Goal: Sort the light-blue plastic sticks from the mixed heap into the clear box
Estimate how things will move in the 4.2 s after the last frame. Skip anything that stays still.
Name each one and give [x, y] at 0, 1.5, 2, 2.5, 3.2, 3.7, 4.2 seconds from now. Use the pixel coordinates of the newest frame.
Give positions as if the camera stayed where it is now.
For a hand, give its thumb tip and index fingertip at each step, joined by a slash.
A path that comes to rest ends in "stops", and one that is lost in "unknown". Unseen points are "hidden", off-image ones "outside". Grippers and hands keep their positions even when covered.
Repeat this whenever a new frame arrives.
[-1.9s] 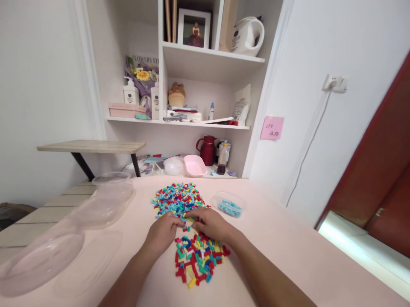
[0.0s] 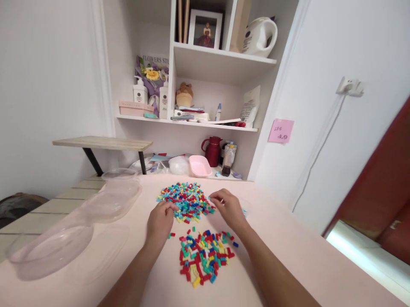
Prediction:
light-blue plastic stick: hidden hidden [194, 222] [195, 225] [194, 225] [234, 192] hidden
left hand: [169, 211]/[178, 211] [175, 220]/[183, 228] [173, 215]/[182, 220] stops
right hand: [212, 199]/[210, 200] [196, 225]/[188, 221] [198, 227]/[190, 219] [201, 229]/[197, 224] [199, 227]/[195, 226] [235, 193]/[232, 191] [211, 208]/[206, 209]

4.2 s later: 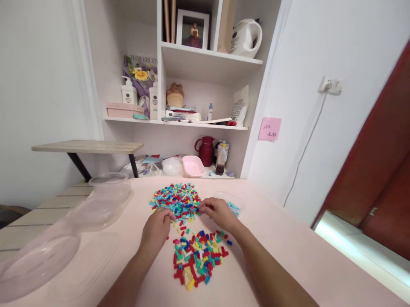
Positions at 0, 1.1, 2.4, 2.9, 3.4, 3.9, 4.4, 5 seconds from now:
light-blue plastic stick: hidden [184, 223] [222, 188] hidden hidden hidden hidden hidden
left hand: [165, 218]/[175, 222] [166, 222]/[175, 225] [165, 218]/[174, 220] [165, 217]/[174, 218] [171, 224]/[180, 226] stops
right hand: [204, 208]/[199, 210] [189, 225]/[181, 225] [224, 191]/[222, 190] [219, 193]/[215, 192] [197, 219]/[189, 216] [194, 221]/[186, 218] [195, 225]/[184, 223] [192, 225]/[191, 229]

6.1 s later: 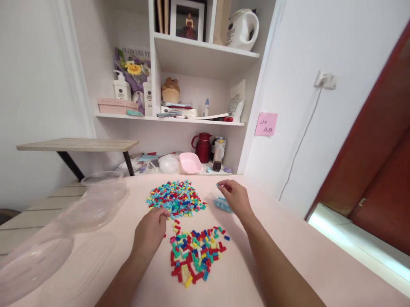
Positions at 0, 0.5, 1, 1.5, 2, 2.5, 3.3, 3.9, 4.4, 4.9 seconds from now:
light-blue plastic stick: hidden hidden hidden hidden hidden [195, 221] [195, 221] [194, 218] [225, 184] hidden
left hand: [161, 217]/[169, 219] [166, 221]/[175, 221] [170, 225]/[178, 217] [170, 225]/[177, 214] [171, 225]/[179, 218] [171, 226]/[179, 222] [171, 226]/[178, 224] [173, 226]/[179, 227] [174, 224]/[181, 223] [156, 214]/[162, 212]
right hand: [221, 187]/[217, 186] [203, 204]/[197, 202] [196, 216]/[185, 216] [196, 213]/[186, 214] [198, 213]/[189, 215] [200, 213]/[193, 213] [201, 223]/[192, 217] [199, 217]/[196, 216] [228, 186]/[224, 183] [202, 210]/[197, 213]

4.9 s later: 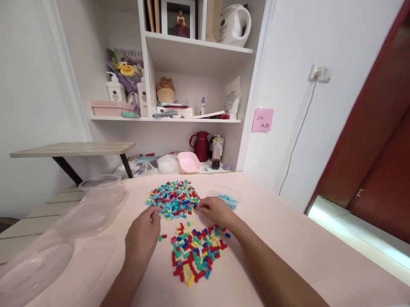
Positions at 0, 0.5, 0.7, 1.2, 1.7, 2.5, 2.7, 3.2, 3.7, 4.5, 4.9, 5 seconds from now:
light-blue plastic stick: hidden hidden hidden hidden [188, 219] [193, 212] [211, 188] hidden hidden hidden hidden hidden
left hand: [156, 215]/[162, 213] [168, 224]/[174, 216] [168, 226]/[174, 214] [168, 225]/[176, 215] [169, 227]/[176, 221] [168, 223]/[176, 219] [164, 218]/[172, 216] [159, 216]/[167, 214] [158, 216]/[166, 215] [168, 224]/[171, 213] [172, 227]/[174, 221] [172, 226]/[174, 221]
right hand: [202, 210]/[197, 212] [192, 217]/[183, 214] [193, 218]/[186, 219] [191, 219]/[186, 215] [191, 217]/[187, 218] [196, 215]/[194, 213] [212, 190]/[212, 190] [226, 184]/[222, 180] [187, 214]/[181, 216] [183, 217]/[177, 216] stops

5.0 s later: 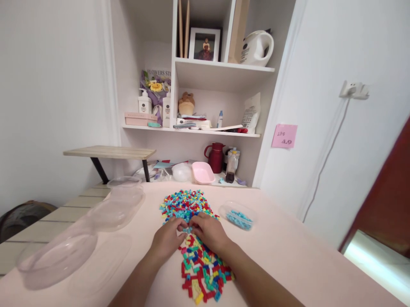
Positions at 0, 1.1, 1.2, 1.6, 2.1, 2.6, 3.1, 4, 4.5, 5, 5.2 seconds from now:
left hand: [183, 234]/[186, 230] [183, 233]/[186, 231] [183, 233]/[186, 231] [182, 231]/[186, 231] [181, 228]/[185, 231] [181, 228]/[185, 231] [181, 226]/[184, 230] [182, 226]/[185, 230] [184, 226]/[186, 231] [180, 226]/[187, 227] [178, 224]/[186, 224]
right hand: [195, 230]/[189, 227] [196, 231]/[191, 233] [196, 232]/[192, 235] [197, 226]/[192, 229] [243, 199]/[239, 194] [245, 198]/[239, 196] [222, 205]/[213, 199] [204, 217]/[196, 218] [198, 224]/[190, 225] [200, 222]/[193, 221] [199, 231]/[192, 227]

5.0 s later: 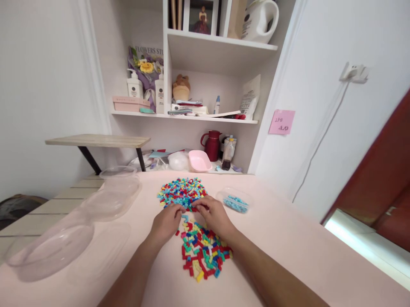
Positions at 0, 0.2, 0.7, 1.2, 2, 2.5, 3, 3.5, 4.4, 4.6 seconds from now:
right hand: [198, 208]/[191, 208] [197, 217]/[190, 214] [195, 214]/[184, 211] [196, 218]/[185, 214] [199, 212]/[194, 213] [239, 184]/[234, 180] [196, 214]/[187, 210] [194, 217]/[190, 218] [228, 187]/[223, 186] [207, 203]/[201, 203]

